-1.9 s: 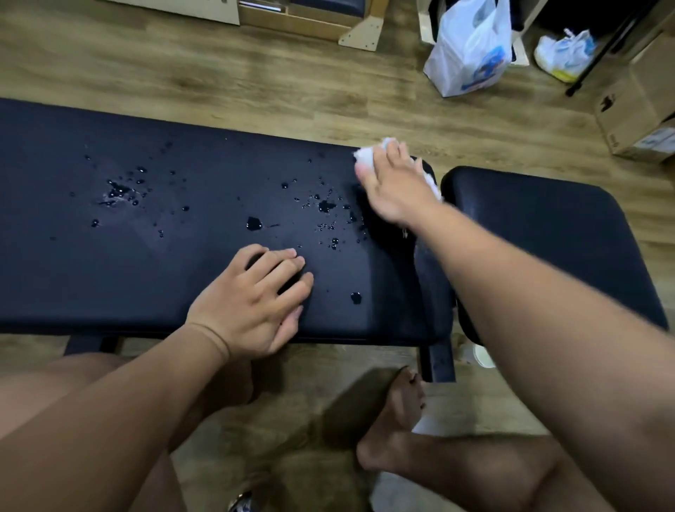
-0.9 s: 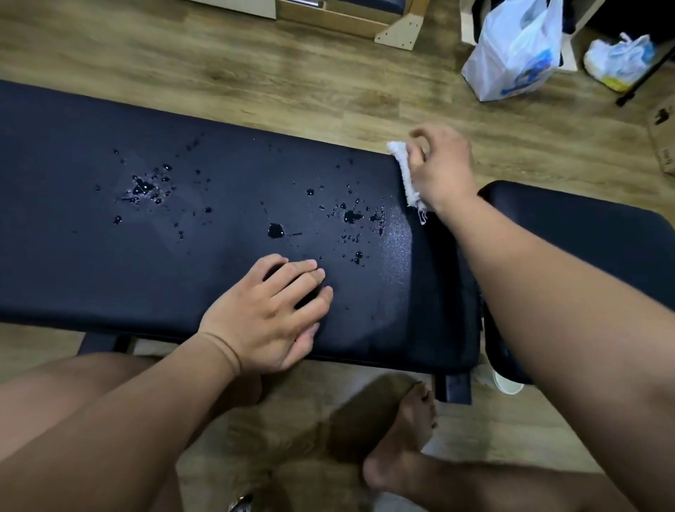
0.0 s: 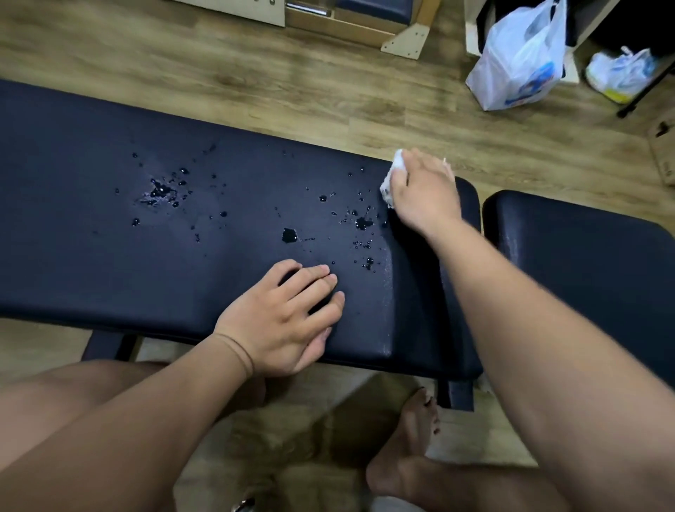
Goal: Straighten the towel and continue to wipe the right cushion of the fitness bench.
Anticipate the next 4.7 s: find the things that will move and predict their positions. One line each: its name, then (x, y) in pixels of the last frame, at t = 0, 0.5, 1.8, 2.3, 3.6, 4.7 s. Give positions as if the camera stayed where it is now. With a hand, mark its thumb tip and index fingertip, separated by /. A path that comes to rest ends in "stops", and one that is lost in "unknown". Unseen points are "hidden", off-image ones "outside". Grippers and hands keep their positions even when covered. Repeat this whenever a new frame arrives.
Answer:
small white towel: (401, 177) (404, 304) (397, 240) (280, 284) (327, 151) (260, 168)
left hand: (326, 320)/(331, 290) (326, 319)/(332, 289) (266, 334)/(283, 313) (198, 368)/(217, 342) (205, 352)/(190, 262) (163, 355)/(169, 266)
right hand: (402, 169)/(405, 161) (384, 304)/(391, 265) (391, 268)/(383, 238) (267, 342)/(268, 302) (289, 164)/(313, 140) (211, 204)/(255, 172)

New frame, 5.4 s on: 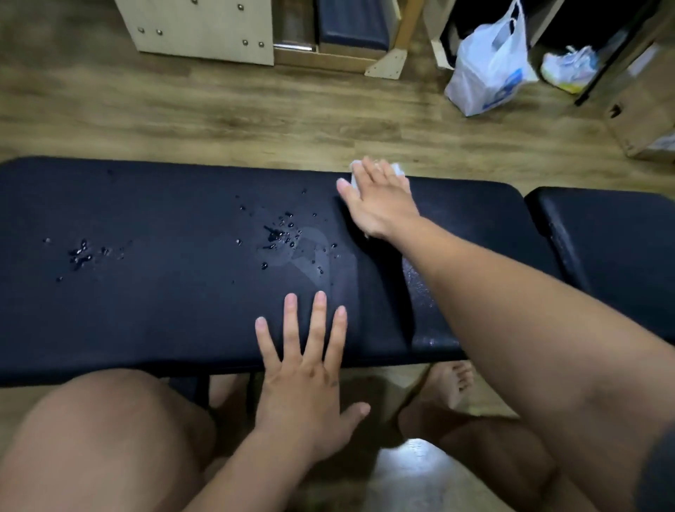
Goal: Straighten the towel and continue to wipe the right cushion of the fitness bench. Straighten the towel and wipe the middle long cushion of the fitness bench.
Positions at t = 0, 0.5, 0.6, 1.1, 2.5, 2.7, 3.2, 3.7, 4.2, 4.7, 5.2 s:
small white towel: (377, 175) (511, 208) (446, 222) (557, 280) outside outside (394, 418) (362, 244) (344, 243) (322, 180) (324, 336)
left hand: (373, 393)/(336, 300) (364, 405)/(327, 316) (366, 402)/(327, 315) (376, 393)/(336, 307) outside outside (341, 469)/(328, 455) (238, 289)/(224, 261) (233, 297)/(216, 255) (219, 306)/(208, 251) (219, 309)/(212, 262)
right hand: (344, 185)/(357, 163) (474, 223)/(482, 197) (423, 242)/(432, 210) (541, 299)/(544, 269) outside outside (402, 380)/(412, 320) (319, 263)/(343, 231) (304, 288)/(323, 248) (287, 201)/(306, 174) (271, 397)/(297, 344)

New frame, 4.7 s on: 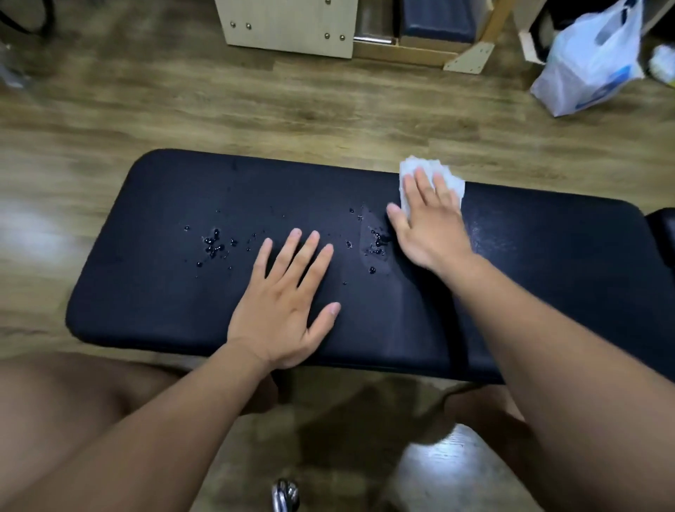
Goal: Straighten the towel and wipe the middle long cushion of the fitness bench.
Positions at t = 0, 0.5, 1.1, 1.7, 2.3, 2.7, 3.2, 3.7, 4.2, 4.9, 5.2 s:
small white towel: (430, 186) (434, 344) (402, 223) (372, 172) (367, 257) (363, 247) (356, 192) (622, 235) (524, 291) (578, 311) (565, 278)
left hand: (334, 301)/(324, 248) (332, 304)/(324, 258) (330, 303)/(324, 258) (326, 300)/(318, 257) (320, 297)/(315, 257) (321, 297)/(315, 258) (320, 300)/(317, 258) (320, 300)/(315, 258) stops
right hand: (394, 204)/(411, 178) (384, 395)/(400, 347) (358, 255)/(378, 222) (329, 177)/(347, 163) (326, 291)/(337, 257) (323, 282)/(337, 248) (331, 215)/(334, 189) (595, 242)/(598, 239) (538, 346)/(529, 303) (570, 367)/(555, 325) (507, 312)/(507, 282)

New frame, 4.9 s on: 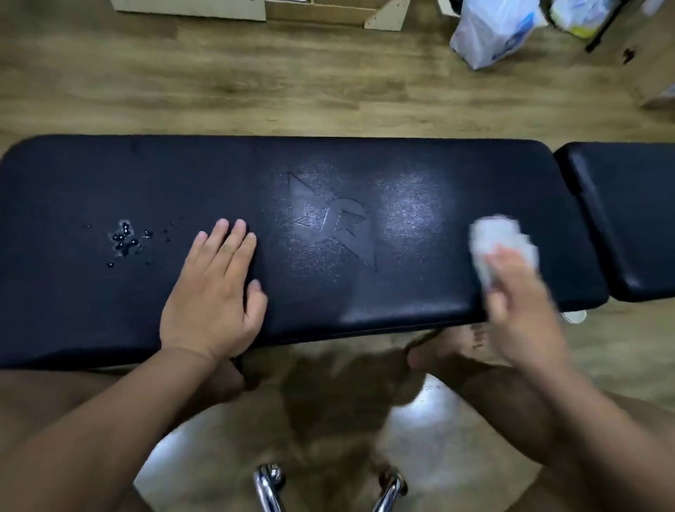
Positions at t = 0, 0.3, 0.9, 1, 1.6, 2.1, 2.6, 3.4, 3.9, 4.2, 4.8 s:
small white towel: (502, 247) (487, 218) (565, 181) (447, 151) (583, 260) (240, 283) (203, 295) (175, 260) (182, 149) (172, 316) (201, 166)
left hand: (253, 281)/(243, 236) (252, 282)/(244, 238) (253, 283)/(242, 240) (252, 283)/(241, 240) (255, 284)/(245, 243) (185, 296)/(201, 247) (87, 391)/(86, 324) (43, 384)/(36, 318) (74, 393)/(61, 339) (70, 361)/(38, 292) (83, 339)/(10, 274)
right hand: (500, 298)/(485, 264) (440, 259)/(439, 231) (528, 194)/(528, 193) (432, 179)/(424, 178) (563, 281)/(551, 268) (242, 336)/(225, 286) (172, 358)/(190, 297) (173, 287)/(162, 254) (180, 177)/(186, 164) (151, 355)/(166, 317) (174, 193)/(196, 156)

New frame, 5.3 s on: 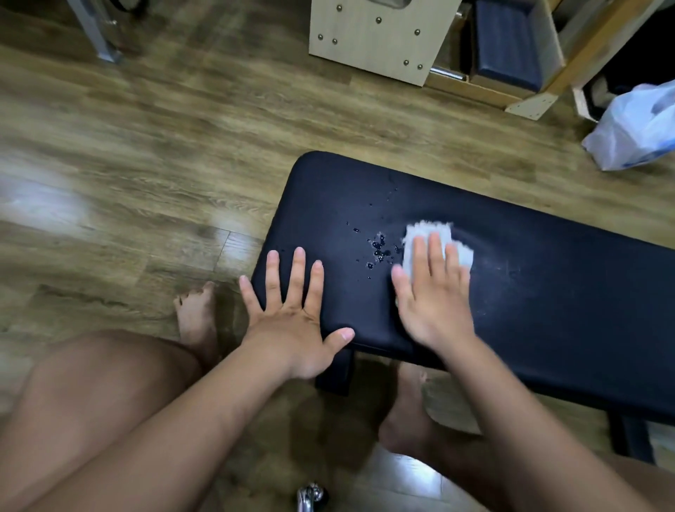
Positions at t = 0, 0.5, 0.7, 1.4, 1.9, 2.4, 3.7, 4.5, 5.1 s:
small white towel: (435, 253) (420, 270) (412, 312) (395, 285) (390, 176) (379, 292) (329, 167) (323, 162) (303, 188)
left hand: (350, 326)/(314, 260) (350, 327)/(314, 262) (349, 326)/(314, 263) (348, 324)/(315, 260) (350, 323)/(315, 257) (347, 323)/(314, 255) (276, 284)/(274, 262) (240, 262)/(247, 265) (277, 268)/(284, 233)
right hand: (400, 255)/(422, 227) (384, 297)/(406, 261) (366, 343)/(391, 306) (357, 326)/(373, 283) (377, 178)/(380, 156) (357, 305)/(360, 267) (308, 178)/(315, 156) (294, 172)/(305, 148) (287, 202)/(286, 176)

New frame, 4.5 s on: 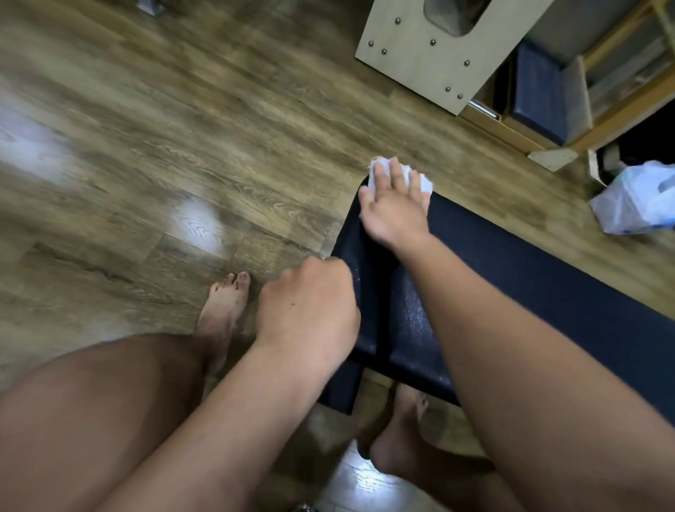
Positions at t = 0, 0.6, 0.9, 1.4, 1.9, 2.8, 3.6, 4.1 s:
small white towel: (399, 182) (377, 206) (406, 197) (519, 263) (485, 318) outside outside (600, 370)
left hand: (333, 282)/(337, 286) (365, 293)/(371, 255) (397, 328)/(397, 299) (409, 302)/(396, 282) (438, 328)/(418, 289) (436, 336)/(422, 285) (428, 347)/(411, 289) (441, 332)/(435, 276)
right hand: (369, 186)/(379, 163) (360, 216)/(359, 188) (406, 207)/(406, 181) (494, 270)/(504, 245) (485, 375)/(492, 320) outside outside (557, 384)/(555, 347)

